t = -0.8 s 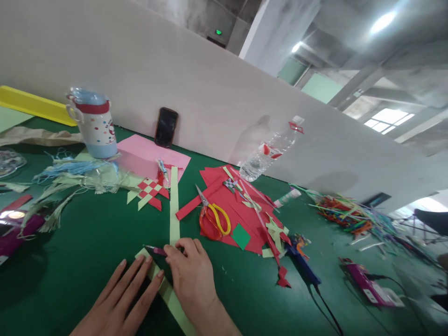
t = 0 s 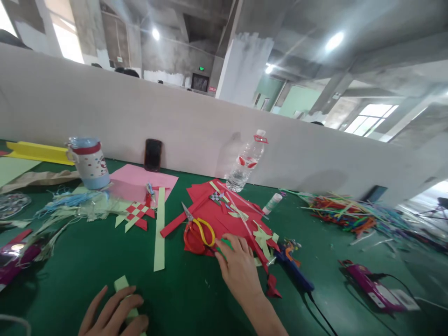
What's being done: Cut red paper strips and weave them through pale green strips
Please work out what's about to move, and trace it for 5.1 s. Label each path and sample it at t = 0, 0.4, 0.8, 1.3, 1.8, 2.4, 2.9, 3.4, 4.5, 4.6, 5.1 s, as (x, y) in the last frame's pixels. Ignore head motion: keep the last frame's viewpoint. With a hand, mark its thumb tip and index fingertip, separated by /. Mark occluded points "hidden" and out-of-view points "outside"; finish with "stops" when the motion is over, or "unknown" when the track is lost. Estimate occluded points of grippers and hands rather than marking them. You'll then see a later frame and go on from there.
bunch of pale green paper strips: (159, 304) (164, 300) (153, 209) (142, 220) (145, 223) (154, 230) (149, 220) (150, 196) (139, 204) stops
single pale green paper strip: (160, 229) (160, 229) (160, 229) (160, 229) (162, 230) (169, 213) (149, 219) hidden hidden hidden hidden
scissors with yellow and red handles: (196, 227) (196, 227) (196, 227) (196, 227) (196, 227) (196, 227) (196, 227) (196, 227) (195, 223) (196, 223) (203, 217)
right hand: (222, 251)/(215, 243) (195, 228)/(187, 219) (195, 234)/(186, 228) (149, 282)/(153, 254) (155, 270)/(161, 266) (187, 237)/(182, 242) (166, 258)/(164, 257) (168, 267)/(164, 267) (195, 236)/(192, 229) (196, 235)/(193, 226) (206, 230)/(200, 216)

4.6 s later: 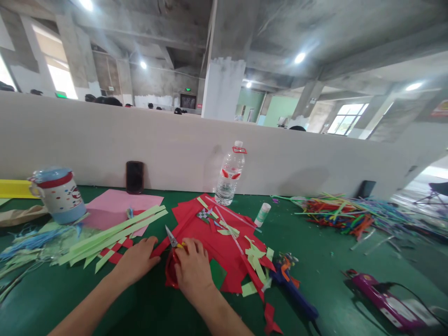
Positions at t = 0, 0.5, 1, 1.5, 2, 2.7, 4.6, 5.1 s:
folded red paper strip: (171, 237) (165, 234) (150, 238) (167, 254) (161, 260) (118, 293) outside outside
scissors with yellow and red handles: (178, 248) (186, 239) (201, 240) stops
right hand: (178, 263)/(175, 253) (189, 255)/(183, 239) (177, 251)/(176, 239) (164, 256)/(167, 266) (162, 258)/(170, 274) (157, 290)/(151, 297) outside outside

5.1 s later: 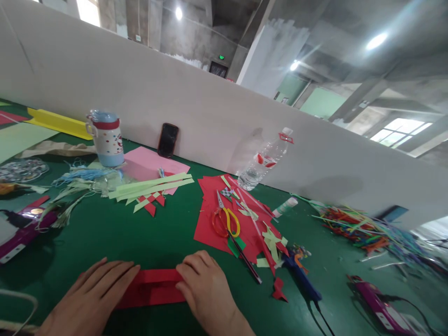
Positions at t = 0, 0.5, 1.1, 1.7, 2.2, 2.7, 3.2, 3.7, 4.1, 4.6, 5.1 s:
right hand: (178, 283)/(176, 274) (180, 277)/(172, 272) (180, 282)/(172, 274) (175, 285)/(169, 272) (147, 296)/(151, 274) (169, 296)/(175, 274) (210, 293)/(209, 275) (222, 284)/(213, 265) (220, 280)/(210, 268) (176, 290)/(178, 262) (171, 294)/(175, 267)

